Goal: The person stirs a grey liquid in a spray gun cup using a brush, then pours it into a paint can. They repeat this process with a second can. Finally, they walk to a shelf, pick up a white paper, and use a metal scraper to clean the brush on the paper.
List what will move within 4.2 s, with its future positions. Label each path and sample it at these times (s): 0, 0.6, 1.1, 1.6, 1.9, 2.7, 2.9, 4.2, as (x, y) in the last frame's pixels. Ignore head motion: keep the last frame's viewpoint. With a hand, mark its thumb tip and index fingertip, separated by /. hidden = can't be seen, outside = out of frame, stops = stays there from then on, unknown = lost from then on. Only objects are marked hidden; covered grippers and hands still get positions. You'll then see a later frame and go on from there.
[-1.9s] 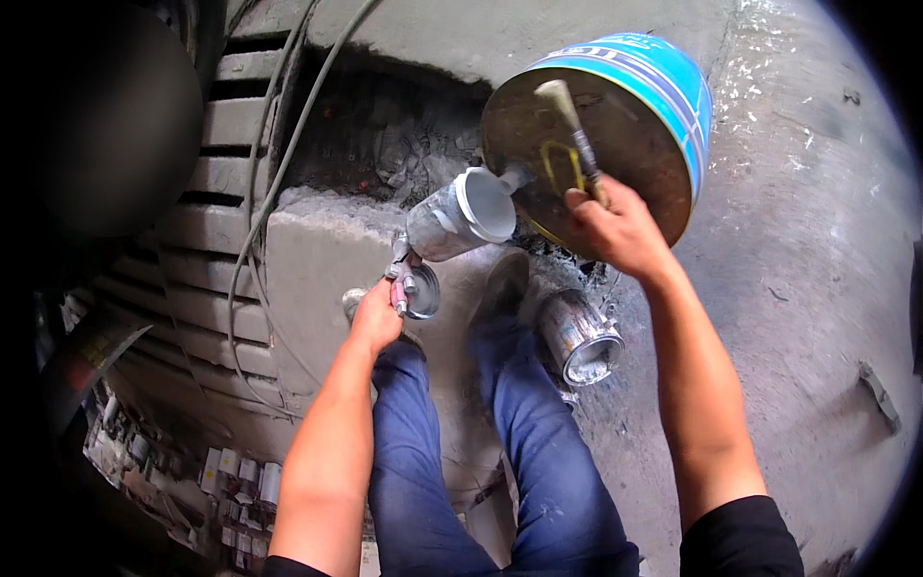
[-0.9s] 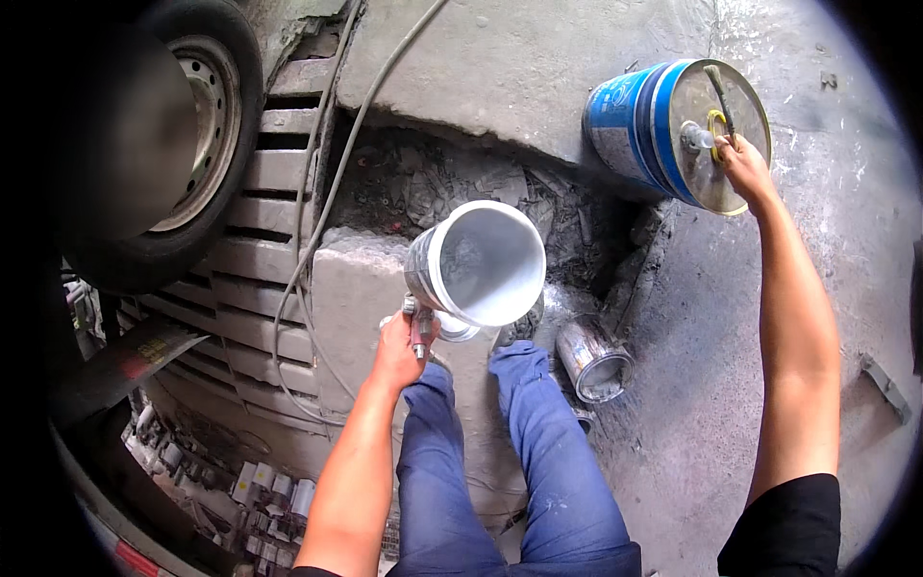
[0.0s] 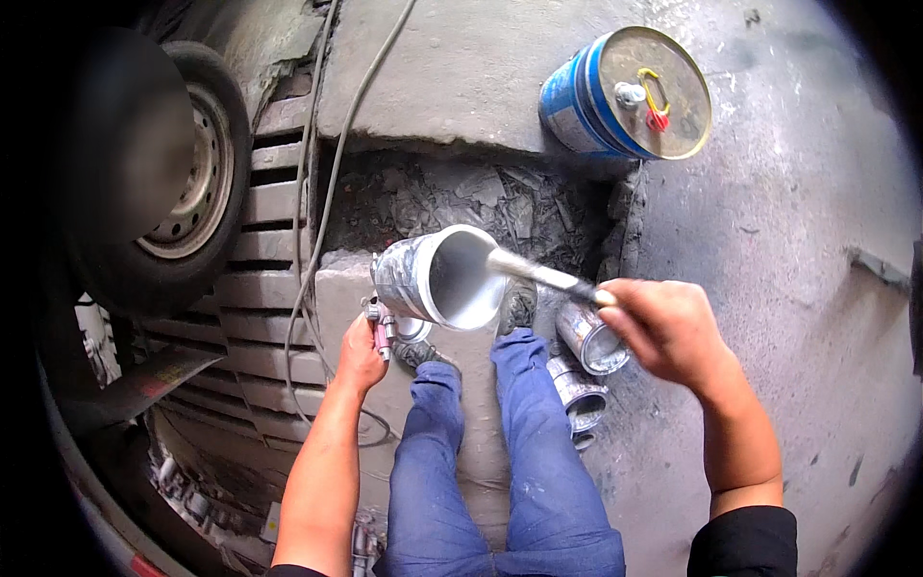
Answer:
spray gun with paint cup: (414, 287) (438, 299) (449, 298) (452, 304) (452, 306) (459, 305) (469, 304) (482, 322)
wooden-handled paintbrush: (555, 280) (527, 316) (557, 344) (561, 306) (553, 310) (566, 319) (586, 332) (588, 339)
round grey cup lid: (411, 327) (414, 332) (419, 337) (424, 341) (427, 344) (432, 351) (440, 350) (454, 369)
left hand: (387, 327)/(387, 319) (390, 335)/(398, 321) (395, 331)/(404, 318) (401, 339)/(410, 327) (403, 343)/(411, 329) (408, 344)/(416, 330) (420, 348)/(422, 338) (439, 368)/(430, 361)
right hand: (609, 307)/(615, 288) (571, 348)/(560, 329) (591, 356)/(590, 345) (588, 337)/(591, 325) (566, 337)/(567, 324) (602, 314)/(589, 322) (620, 328)/(617, 322) (619, 344)/(618, 339)

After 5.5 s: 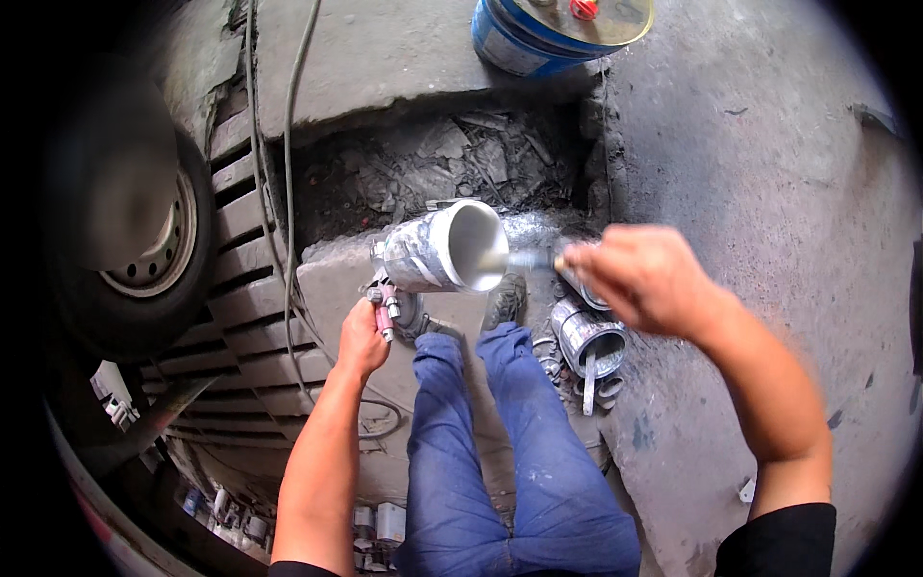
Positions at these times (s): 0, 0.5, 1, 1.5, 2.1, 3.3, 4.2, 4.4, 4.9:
spray gun with paint cup: (424, 260) (429, 254) (436, 233) (424, 235) (427, 252) (453, 255) (498, 260) (501, 265) (507, 276)
wooden-handled paintbrush: (531, 260) (543, 231) (518, 220) (572, 207) (595, 180) (633, 167) (571, 254) (577, 174) (584, 233)
round grey cup lid: (408, 310) (410, 310) (446, 317) (444, 324) (449, 356) (453, 358) hidden hidden hidden
left hand: (382, 313)/(388, 298) (388, 311)/(389, 298) (427, 315)/(420, 313) (423, 322)/(416, 323) (423, 340)/(407, 345) (428, 344)/(417, 348) (433, 313)/(430, 308) (432, 315)/(430, 308) (428, 319)/(431, 305)
right hand: (585, 266)/(580, 259) (610, 254)/(598, 244) (552, 242)/(563, 227) (579, 219)/(586, 219) (620, 183)/(616, 186) (671, 169)/(666, 168) (563, 264)/(587, 238) (560, 195)/(601, 179) (570, 221)/(610, 206)

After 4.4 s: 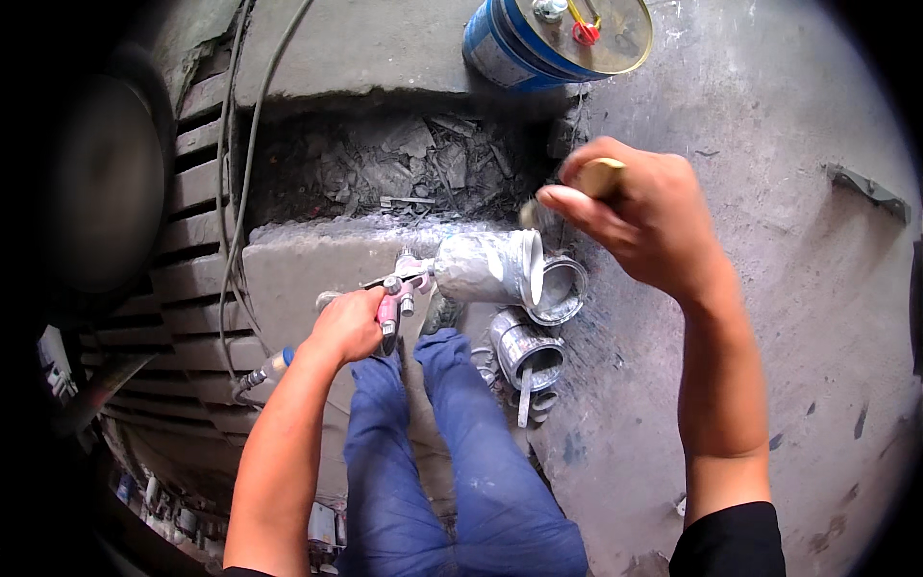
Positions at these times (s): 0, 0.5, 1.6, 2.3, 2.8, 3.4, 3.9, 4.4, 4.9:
spray gun with paint cup: (456, 271) (459, 283) (435, 308) (386, 284) (414, 238) (406, 223) (410, 223) (362, 274) (371, 199)
wooden-handled paintbrush: (565, 195) (560, 252) (631, 218) (613, 213) (597, 234) (604, 283) (622, 265) (497, 326) (513, 331)
round grey cup lid: hidden hidden hidden hidden (408, 319) (394, 310) (408, 327) (434, 333) (477, 318)
left hand: (381, 313)/(379, 307) (376, 318)/(380, 304) (366, 319)/(368, 311) (354, 319)/(362, 308) (385, 319)/(375, 318) (378, 305)/(372, 293) (383, 320)/(373, 319) (387, 334)/(375, 336) (385, 290)/(374, 270)
right hand: (546, 211)/(586, 203) (550, 238)/(587, 229) (641, 173)/(638, 194) (659, 185)/(640, 206) (643, 231)/(623, 238) (595, 307)/(611, 306) (630, 276)/(626, 272) (490, 339)/(488, 331) (498, 341)/(505, 335)

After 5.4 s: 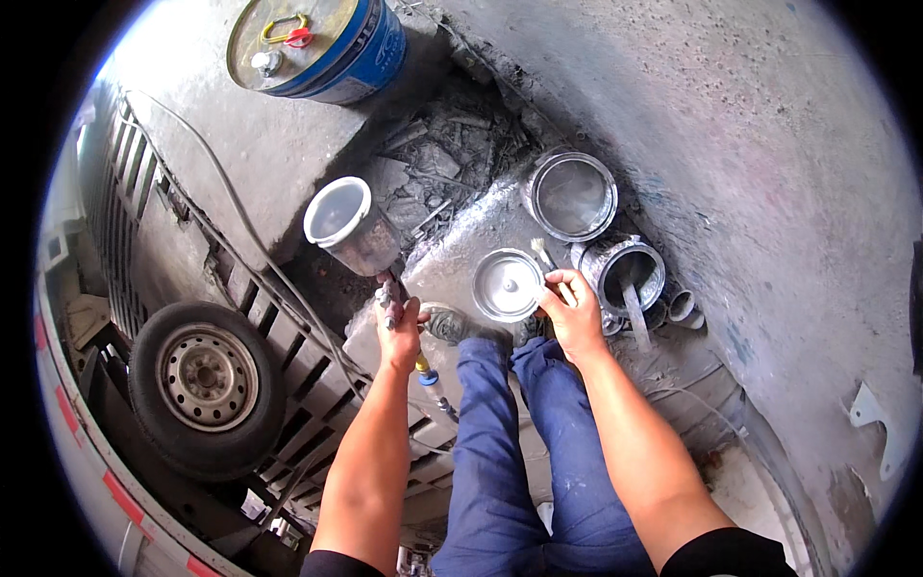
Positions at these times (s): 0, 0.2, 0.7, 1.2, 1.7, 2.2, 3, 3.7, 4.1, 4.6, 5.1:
spray gun with paint cup: (365, 248) (363, 272) (383, 349) (376, 361) (382, 360) (356, 336) (295, 279) (321, 258) (329, 254) stops
wooden-handled paintbrush: (552, 268) (553, 266) (506, 232) (468, 250) (469, 252) (457, 258) (495, 277) (453, 322) (442, 355) (478, 364) (462, 362)
round grey cup lid: (509, 284) (508, 281) (453, 257) (417, 284) (418, 283) (410, 288) (403, 312) (427, 317) (432, 322) (440, 329) (443, 330)
left hand: (412, 302)/(401, 298) (411, 322)/(399, 319) (417, 396)/(412, 380) (407, 417)/(399, 408) (412, 425)/(408, 424) (410, 388)/(408, 390) (374, 339)/(375, 345) (393, 333)/(391, 335) (400, 332)/(397, 334) (404, 334)/(399, 335) (408, 334)/(404, 333)
right hand: (537, 292)/(545, 281) (538, 287)/(545, 276) (491, 263)/(498, 246) (452, 286)/(459, 271) (452, 288)/(457, 272) (445, 290)/(450, 275) (519, 300)/(505, 277) (454, 338)/(464, 331) (438, 356)/(449, 344) (462, 369)/(478, 359) (464, 354)/(481, 353)

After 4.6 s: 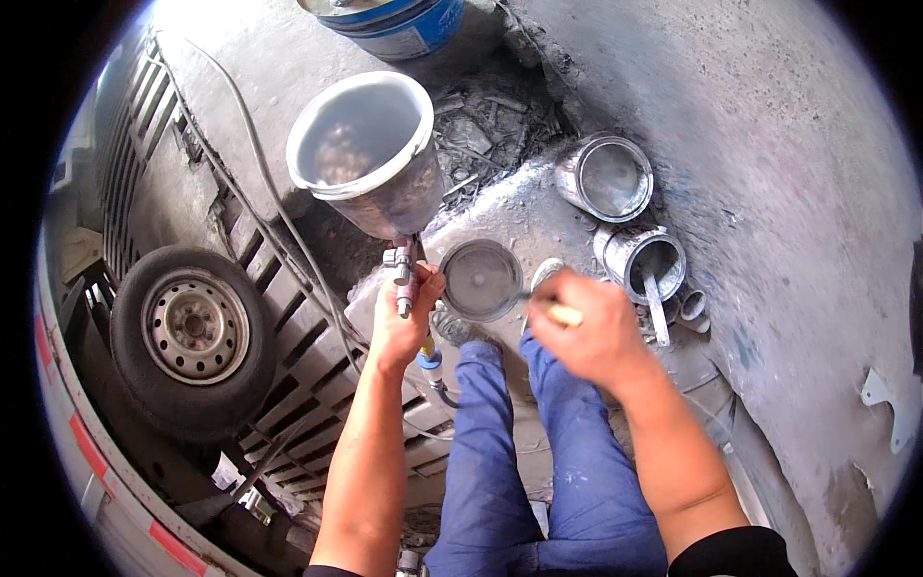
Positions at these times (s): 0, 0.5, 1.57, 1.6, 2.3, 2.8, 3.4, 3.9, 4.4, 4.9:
spray gun with paint cup: (378, 185) (382, 183) (397, 184) (398, 183) (376, 190) (391, 195) (365, 199) (399, 200) (367, 204) (380, 203)
wooden-handled paintbrush: (539, 303) (524, 300) (538, 282) (528, 275) (523, 316) (521, 292) (512, 266) (498, 296) (519, 286) (516, 292)
right hand: (523, 306)/(538, 299) (528, 290)/(544, 291) (536, 281)/(551, 282) (529, 284)/(543, 283) (530, 329)/(531, 321) (520, 296)/(526, 289) (500, 272)/(506, 275) (498, 306)/(507, 300) (514, 284)/(522, 283) (509, 296)/(523, 299)

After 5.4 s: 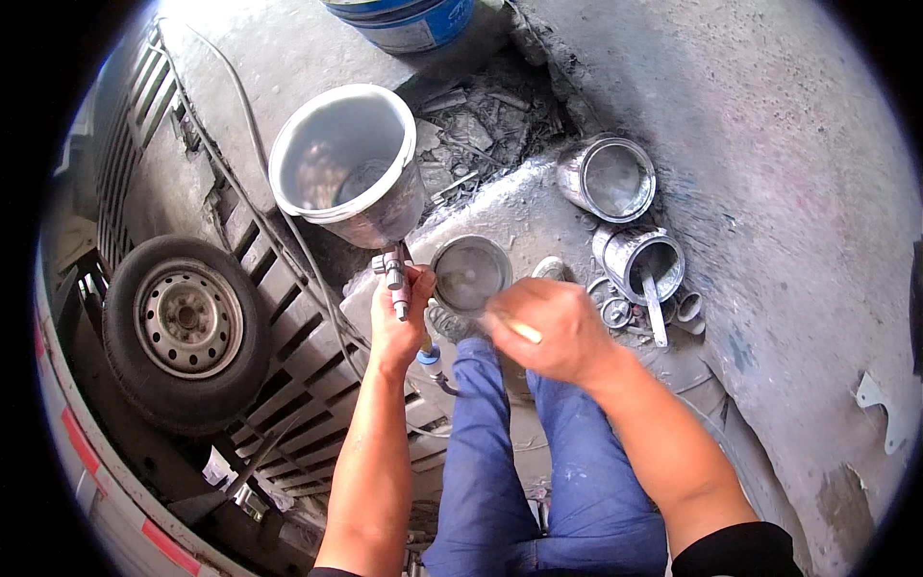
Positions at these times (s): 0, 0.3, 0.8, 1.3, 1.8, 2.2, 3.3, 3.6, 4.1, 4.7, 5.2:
spray gun with paint cup: (362, 193) (354, 196) (306, 219) (313, 236) (446, 325) (409, 290) (389, 189) (373, 192) (375, 213) (553, 257) (588, 260)
wooden-handled paintbrush: (500, 314) (516, 309) (575, 115) (503, 285) (624, 345) (715, 313) (705, 305) (701, 308) (708, 317) (688, 416) (669, 436)
round grey cup lid: (470, 274) (466, 274) (431, 277) (447, 289) (584, 319) (674, 311) (677, 305) (672, 308) (679, 314) (675, 387) (662, 417)
left hand: (431, 277)/(424, 283) (426, 276)/(421, 282) (390, 279)/(393, 291) (399, 300)/(399, 308) (464, 348)/(467, 345) (463, 331)/(459, 335) (419, 254)/(413, 267) (408, 261)/(401, 271) (414, 283)/(406, 288) (510, 326)/(509, 314) (532, 321)/(532, 291)
right hand: (500, 319)/(511, 314) (506, 304)/(515, 300) (628, 140)/(611, 136) (499, 307)/(500, 293) (614, 344)/(621, 331) (679, 320)/(692, 313) (675, 322)/(689, 310) (672, 324)/(686, 313) (676, 331)/(692, 323) (670, 409)/(681, 406) (654, 433)/(663, 431)

